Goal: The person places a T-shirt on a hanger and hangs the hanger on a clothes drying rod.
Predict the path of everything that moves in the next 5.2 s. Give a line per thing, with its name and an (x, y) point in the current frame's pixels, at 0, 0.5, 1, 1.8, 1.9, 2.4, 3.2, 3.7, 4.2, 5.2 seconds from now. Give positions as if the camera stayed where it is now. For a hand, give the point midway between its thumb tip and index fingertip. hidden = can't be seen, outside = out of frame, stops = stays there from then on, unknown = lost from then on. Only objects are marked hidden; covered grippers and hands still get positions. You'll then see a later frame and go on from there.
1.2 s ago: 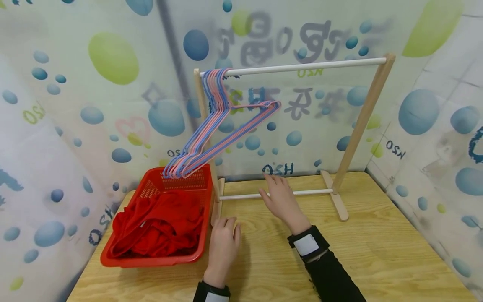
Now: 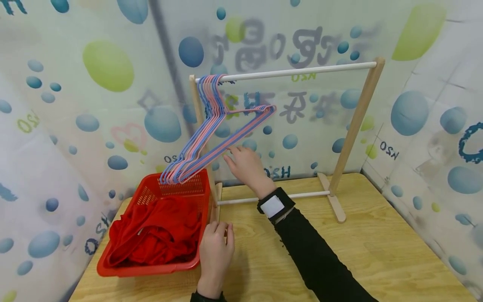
pink plastic hanger: (226, 117) (226, 117) (225, 117) (230, 118) (232, 117) (242, 112) (254, 119) (266, 144) (281, 164) (298, 174)
right hand: (231, 152) (219, 143) (210, 141) (218, 136) (220, 136) (231, 131) (244, 144) (259, 169) (279, 184) (305, 201)

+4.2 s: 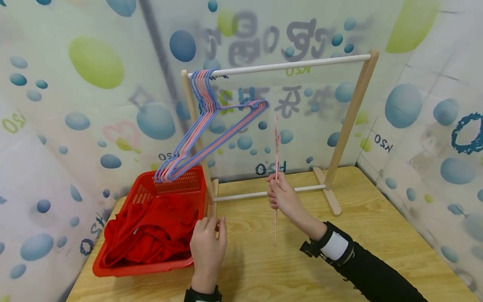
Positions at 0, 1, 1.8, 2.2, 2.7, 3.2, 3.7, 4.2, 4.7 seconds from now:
pink plastic hanger: (277, 159) (294, 169) (303, 179) (290, 195) (295, 200) (294, 213) (296, 219) stops
left hand: (229, 223) (228, 223) (230, 223) (229, 223) (225, 222) (226, 224) (206, 224) (156, 218) (142, 225)
right hand: (275, 179) (301, 196) (320, 202) (316, 210) (322, 211) (322, 219) (322, 224) stops

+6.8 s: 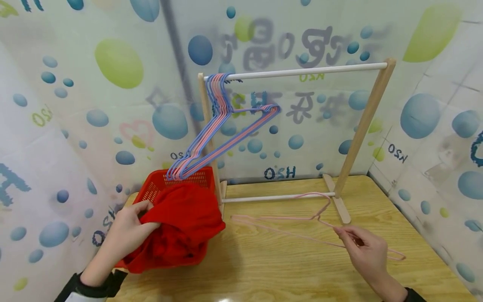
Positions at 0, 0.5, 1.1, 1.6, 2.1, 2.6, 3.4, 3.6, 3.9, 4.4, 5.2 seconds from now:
pink plastic hanger: (315, 220) (332, 213) (346, 204) (347, 204) (346, 204) (347, 205) (356, 210) (358, 210) (358, 212) (357, 214) (348, 218)
bright red T-shirt: (177, 224) (211, 213) (255, 227) (253, 239) (257, 239) (257, 238) (249, 239) (247, 239) stops
left hand: (161, 218) (197, 206) (239, 218) (246, 224) (254, 226) (248, 244) (237, 214) (238, 210) (236, 208) (235, 204) (239, 203)
right hand: (342, 230) (357, 225) (374, 217) (375, 216) (373, 217) (373, 218) (378, 221) (380, 221) (380, 223) (380, 226) (372, 229)

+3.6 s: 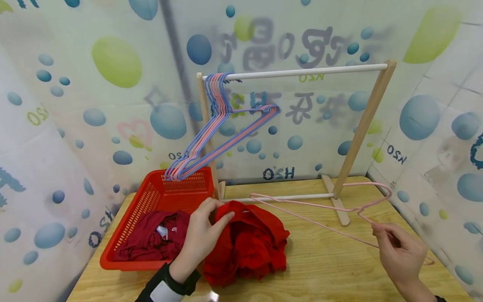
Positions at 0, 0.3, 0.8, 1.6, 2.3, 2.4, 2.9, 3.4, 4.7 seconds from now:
pink plastic hanger: (358, 212) (358, 214) (357, 216) (348, 220) (335, 217) (332, 217) (329, 212) (329, 213) (341, 215)
left hand: (237, 212) (235, 209) (234, 205) (238, 204) (245, 207) (246, 207) (239, 212) (227, 208) (231, 200)
right hand: (380, 223) (380, 225) (380, 228) (371, 231) (357, 227) (354, 227) (351, 226) (353, 228) (364, 228)

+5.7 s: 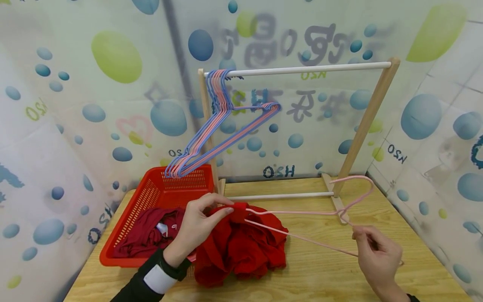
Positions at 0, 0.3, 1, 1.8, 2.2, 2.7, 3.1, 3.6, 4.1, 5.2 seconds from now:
pink plastic hanger: (338, 215) (336, 216) (330, 218) (323, 217) (319, 216) (313, 218) (309, 217) (303, 216) (296, 216) (287, 215)
left hand: (238, 208) (242, 212) (250, 216) (256, 218) (259, 216) (266, 217) (268, 217) (271, 217) stops
right hand: (360, 229) (359, 231) (356, 231) (350, 229) (345, 228) (339, 229) (337, 228) (330, 227) (324, 226) (313, 225)

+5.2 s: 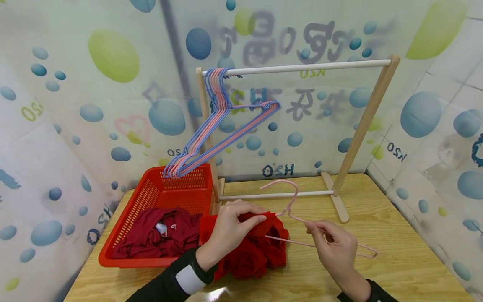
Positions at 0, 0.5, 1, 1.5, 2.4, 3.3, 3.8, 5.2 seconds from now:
pink plastic hanger: (286, 215) (283, 215) (280, 214) (275, 207) (270, 196) (259, 188) (244, 179) (237, 176)
bright red T-shirt: (246, 245) (246, 245) (246, 244) (245, 242) (247, 238) (248, 234) (256, 228) (294, 219)
left hand: (273, 215) (273, 215) (271, 216) (267, 210) (262, 202) (253, 197) (241, 190) (240, 191)
right hand: (313, 225) (309, 225) (307, 223) (315, 227) (287, 234) (292, 224) (316, 198) (369, 158)

